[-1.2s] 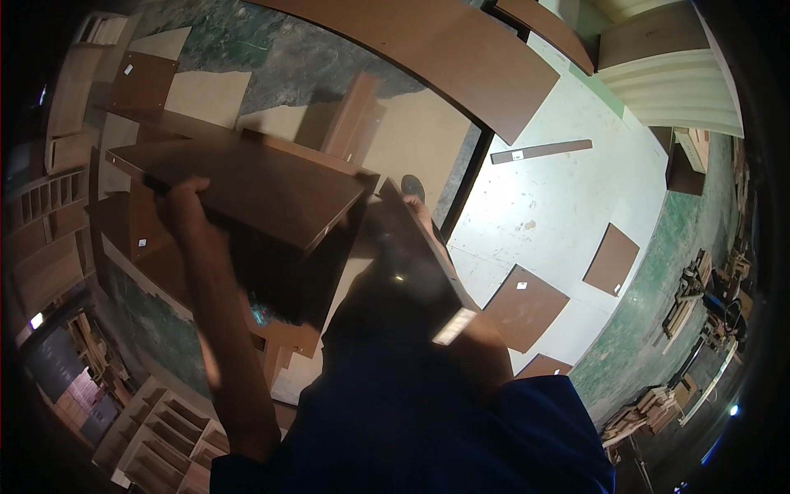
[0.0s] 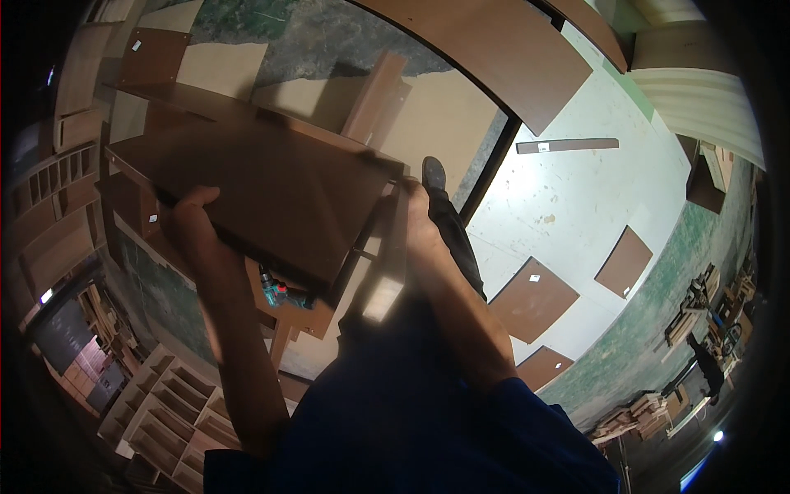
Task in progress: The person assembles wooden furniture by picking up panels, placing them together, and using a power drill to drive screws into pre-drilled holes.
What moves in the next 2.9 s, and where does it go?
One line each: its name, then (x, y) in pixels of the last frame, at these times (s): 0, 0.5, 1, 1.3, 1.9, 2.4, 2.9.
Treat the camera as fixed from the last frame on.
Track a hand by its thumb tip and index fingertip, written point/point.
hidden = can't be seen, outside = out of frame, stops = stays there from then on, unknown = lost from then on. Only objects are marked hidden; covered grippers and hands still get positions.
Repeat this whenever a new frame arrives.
large brown wooden panel: (262, 198) (250, 200) (253, 177) (235, 184) (262, 165) stops
narrow brown board with a pale end: (393, 249) (392, 235) (418, 205) (437, 177) (425, 190) (341, 204) hidden
left hand: (209, 195)/(204, 178) (218, 195)/(208, 190) (225, 176)/(203, 168) (186, 156)/(198, 145) (238, 246)/(236, 225) (364, 291)/(366, 286) (403, 322)/(400, 330)
right hand: (404, 178)/(387, 177) (442, 180)/(410, 180) (433, 160)/(417, 164) (434, 153)/(427, 166) (462, 189)/(449, 180) (534, 299)/(531, 302) (519, 149)/(526, 165)

